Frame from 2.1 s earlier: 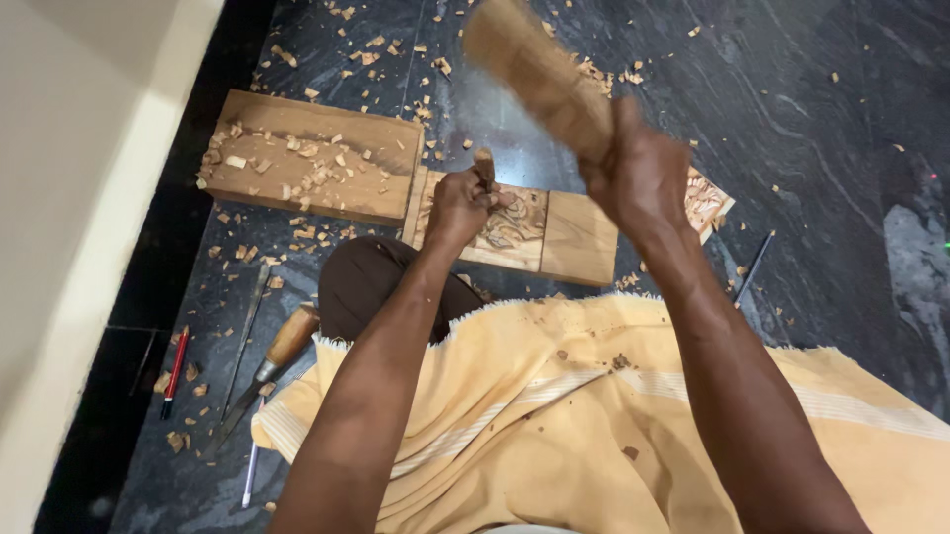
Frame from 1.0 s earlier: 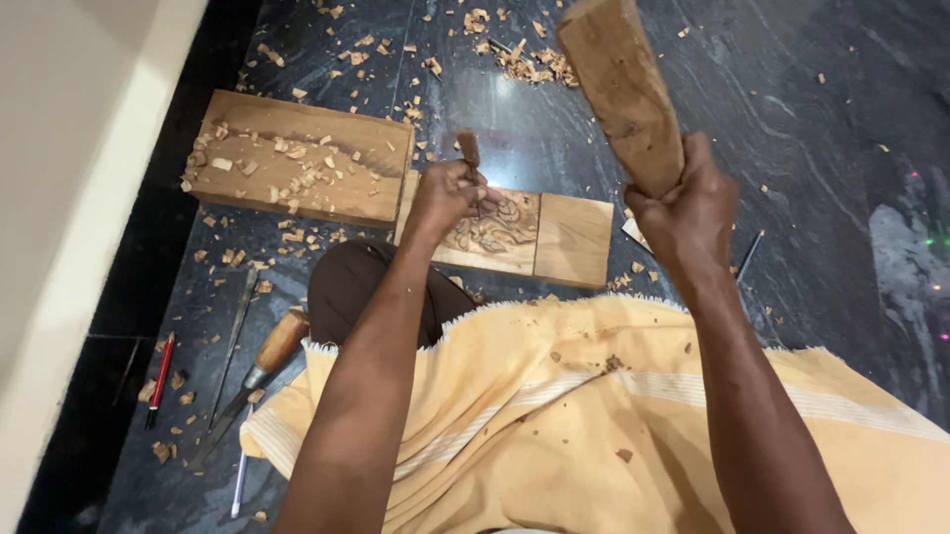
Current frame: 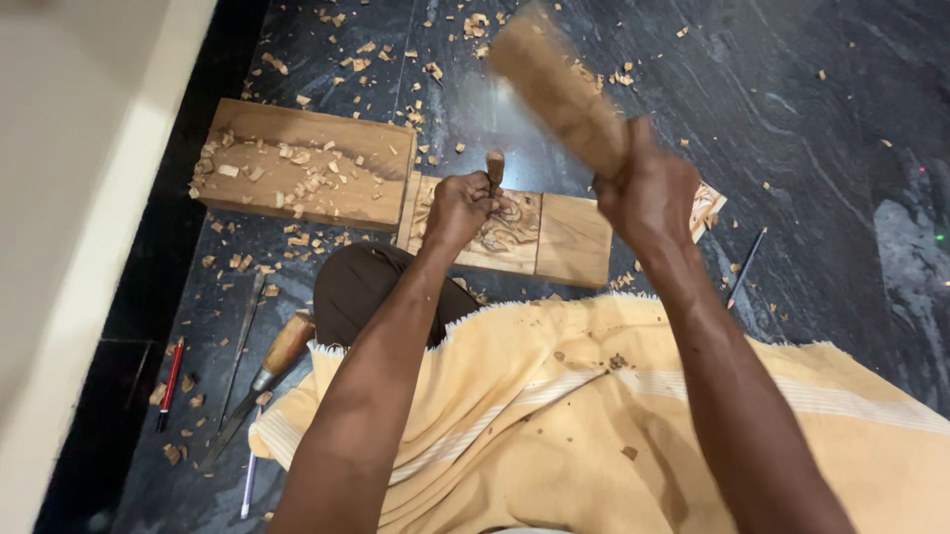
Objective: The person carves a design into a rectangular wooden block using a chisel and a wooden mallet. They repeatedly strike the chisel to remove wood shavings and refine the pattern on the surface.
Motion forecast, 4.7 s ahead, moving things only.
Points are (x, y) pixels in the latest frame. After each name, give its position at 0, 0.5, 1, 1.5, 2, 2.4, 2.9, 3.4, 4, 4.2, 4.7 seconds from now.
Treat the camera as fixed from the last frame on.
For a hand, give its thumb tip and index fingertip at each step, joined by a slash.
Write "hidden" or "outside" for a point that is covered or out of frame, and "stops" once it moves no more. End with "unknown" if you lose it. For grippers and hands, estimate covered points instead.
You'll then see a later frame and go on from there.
wooden block mallet: (564, 98) (622, 144) (638, 144) (627, 114) (630, 69) (640, 121) (664, 121) (566, 165) (715, 89) (562, 166) (691, 245)
small wooden-handled carving chisel: (494, 178) (466, 165) (494, 169) (496, 178) (499, 180) (481, 164) (509, 182) (505, 185) (515, 187) (516, 188) (487, 155)
left hand: (491, 200)/(502, 194) (476, 188)/(484, 178) (497, 195)/(505, 190) (491, 206)/(505, 200) (493, 206)/(505, 202) (486, 192)/(494, 186) (500, 206)/(512, 204) (501, 208)/(510, 206) (505, 210)/(517, 207) (505, 213)/(518, 211) (501, 179)/(501, 170)
right hand: (605, 180)/(623, 148) (613, 226)/(647, 194) (623, 229)/(658, 193) (607, 203)/(645, 169) (603, 147)/(635, 114) (621, 209)/(654, 170) (629, 214)/(673, 183) (610, 229)/(623, 196) (648, 184)/(692, 153) (617, 217)/(625, 196) (646, 313)/(684, 289)

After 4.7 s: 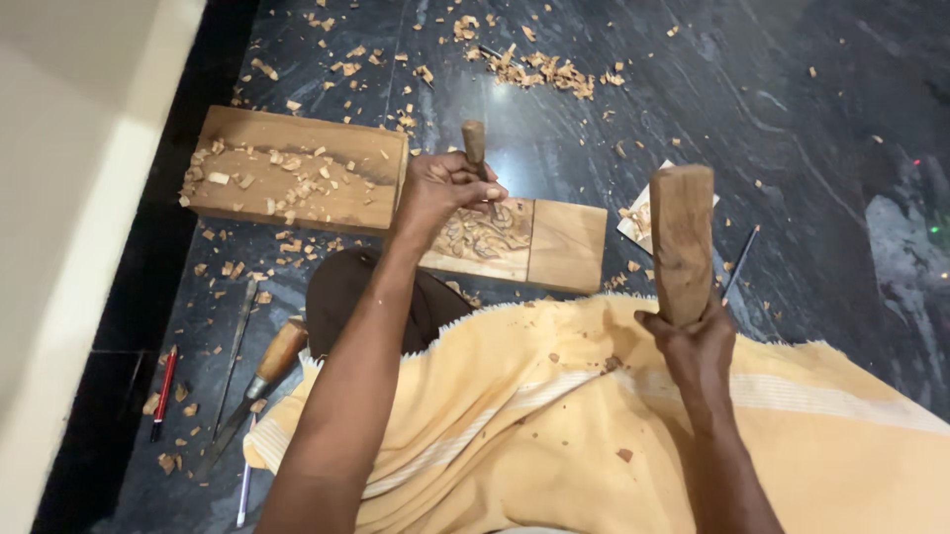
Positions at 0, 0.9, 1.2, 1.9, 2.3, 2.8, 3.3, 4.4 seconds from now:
wooden block mallet: (683, 248) (652, 260) (648, 260) (643, 247) (574, 209) (654, 223) (657, 220) (627, 222)
small wooden-handled carving chisel: (479, 163) (466, 200) (486, 208) (495, 219) (503, 227) (471, 221) (486, 222) (469, 216)
left hand: (494, 186)/(494, 177) (479, 202)/(471, 186) (487, 207)/(490, 210) (494, 222)/(505, 223) (500, 225)/(507, 217) (485, 216)/(486, 215) (491, 222)/(497, 226) (483, 219)/(487, 215)
right hand: (640, 315)/(677, 291) (627, 326)/(658, 295) (625, 327)/(657, 296) (625, 309)/(661, 295) (600, 267)/(629, 243) (620, 283)/(655, 266) (624, 278)/(666, 265) (607, 285)/(651, 268)

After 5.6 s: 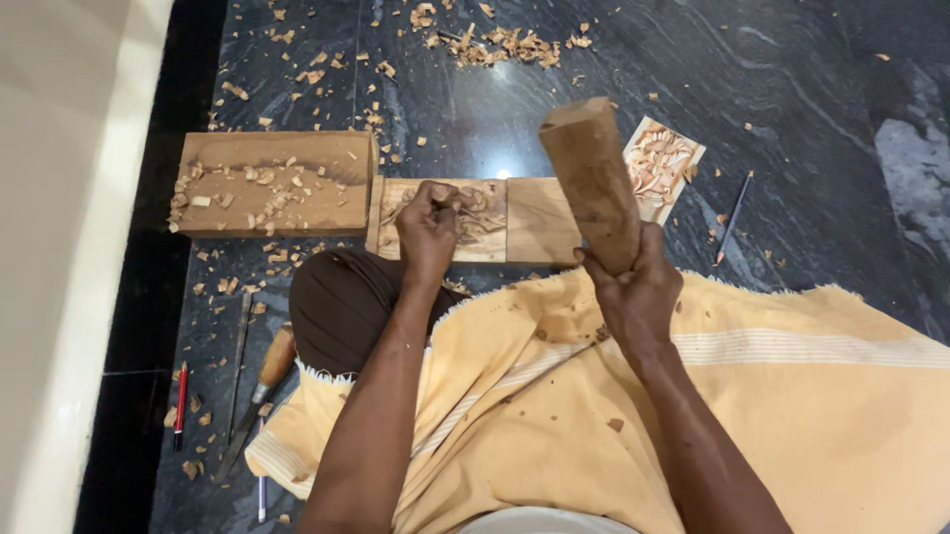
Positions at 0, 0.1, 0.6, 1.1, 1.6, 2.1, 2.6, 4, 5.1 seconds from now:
wooden block mallet: (594, 188) (596, 187) (516, 226) (597, 184) (577, 192) (509, 210) (569, 197) (588, 182) (532, 214)
small wooden-handled carving chisel: (441, 203) (444, 203) (465, 227) (428, 195) (442, 198) (461, 219) (416, 196) (431, 200) (453, 216)
left hand: (452, 203)/(457, 200) (455, 203)/(462, 197) (470, 227)/(477, 218) (444, 197)/(444, 186) (449, 203)/(457, 201) (468, 207)/(472, 203) (424, 190)/(428, 185) (438, 201)/(441, 196) (453, 213)/(455, 205)
right hand: (579, 252)/(624, 232) (582, 251)/(628, 234) (562, 272)/(574, 242) (579, 254)/(620, 231) (569, 255)/(614, 228) (560, 253)/(571, 223) (568, 261)/(609, 237) (576, 251)/(622, 218) (559, 264)/(584, 235)

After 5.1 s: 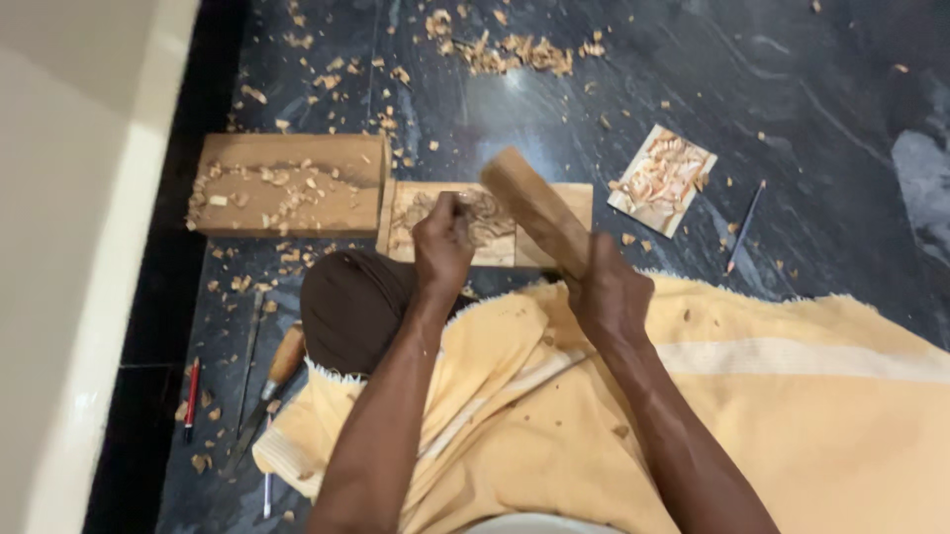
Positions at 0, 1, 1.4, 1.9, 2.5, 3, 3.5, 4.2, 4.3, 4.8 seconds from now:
wooden block mallet: (540, 215) (579, 221) (661, 210) (665, 198) (655, 170) (589, 208) (594, 212) (612, 187) (632, 181) (639, 181)
small wooden-handled carving chisel: (460, 215) (516, 165) (542, 190) (533, 186) (524, 187) (519, 196) (523, 196) (530, 194) (530, 188) (545, 185)
left hand: (460, 212)/(463, 204) (536, 151)/(531, 138) (566, 185)/(559, 187) (559, 166)/(545, 180) (543, 169)/(537, 177) (550, 204)/(549, 195) (545, 193)/(548, 184) (547, 185)/(551, 181) (545, 185)/(551, 181) (556, 180)/(561, 174)
right hand: (566, 267)/(592, 238) (562, 283)/(590, 267) (621, 270)/(643, 273) (615, 264)/(646, 258) (601, 243)/(629, 235) (562, 267)/(590, 245) (565, 268)/(584, 256) (577, 248)/(598, 235) (583, 243)/(602, 233) (598, 240)/(619, 234)

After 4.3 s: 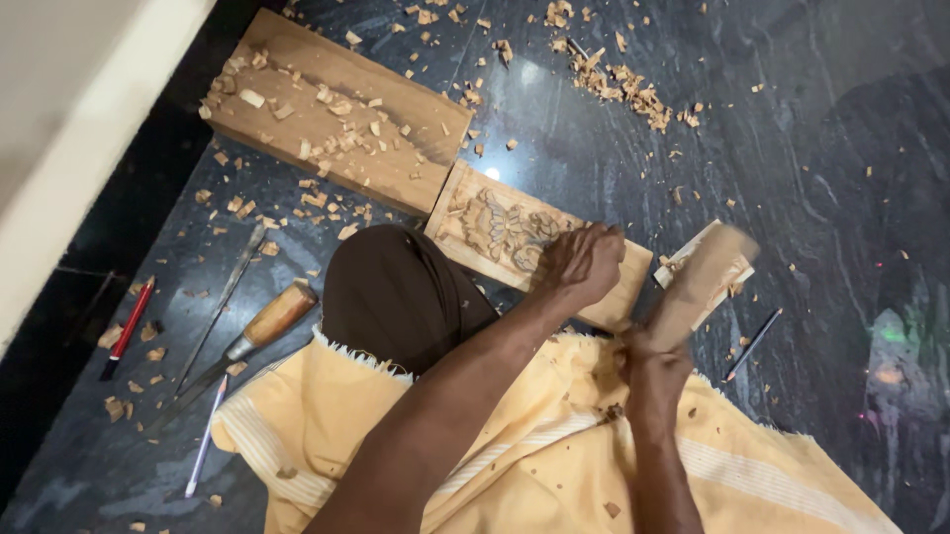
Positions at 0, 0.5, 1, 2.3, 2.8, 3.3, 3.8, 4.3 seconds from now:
wooden block mallet: (695, 291) (700, 293) (750, 278) (712, 219) (649, 249) (707, 281) (727, 309) (676, 310)
small wooden-handled carving chisel: (586, 248) (600, 251) (594, 231) (590, 223) (589, 229) (610, 252) (595, 264) (590, 261)
left hand: (605, 254)/(610, 250) (616, 252)/(620, 247) (612, 229)/(614, 227) (605, 221)/(601, 212) (610, 231)/(607, 226) (635, 246)/(626, 256) (625, 260)/(612, 266) (607, 273)/(609, 265)
right hand: (625, 327)/(638, 321) (638, 330)/(657, 330) (673, 320)/(700, 321) (645, 278)/(666, 273) (636, 302)/(648, 292) (650, 329)/(671, 331) (639, 344)/(666, 343) (608, 350)/(633, 346)

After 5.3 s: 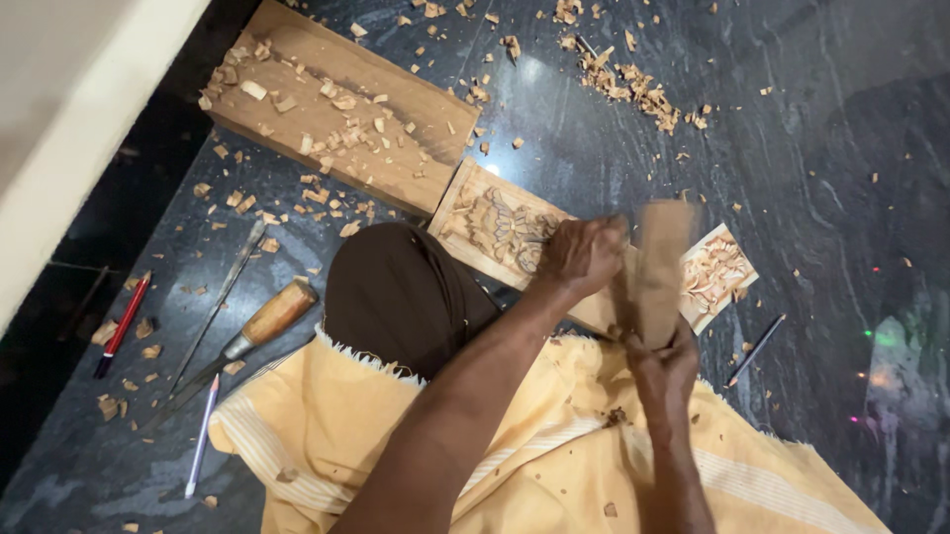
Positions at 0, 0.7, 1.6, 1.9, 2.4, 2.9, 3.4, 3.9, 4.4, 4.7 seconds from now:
wooden block mallet: (661, 277) (738, 289) (661, 267) (691, 274) (692, 269) (737, 280) (652, 267) (630, 286) (611, 288) (616, 290)
small wooden-handled carving chisel: (594, 239) (602, 240) (598, 238) (595, 238) (594, 234) (594, 237) (594, 239) (488, 166) (518, 190) (525, 196)
left hand: (611, 238)/(611, 236) (633, 235)/(629, 234) (625, 239)/(622, 230) (621, 235)/(617, 232) (614, 231)/(615, 231) (615, 229)/(614, 236) (616, 235)/(613, 236) (523, 119)/(520, 118) (553, 138)/(550, 166) (573, 156)/(566, 173)
right hand: (623, 326)/(641, 322) (651, 323)/(677, 328) (626, 320)/(646, 310) (619, 316)/(635, 307) (622, 314)/(639, 301) (664, 320)/(691, 324) (622, 317)/(644, 308) (598, 339)/(618, 328) (585, 346)/(604, 328) (587, 348)/(610, 331)

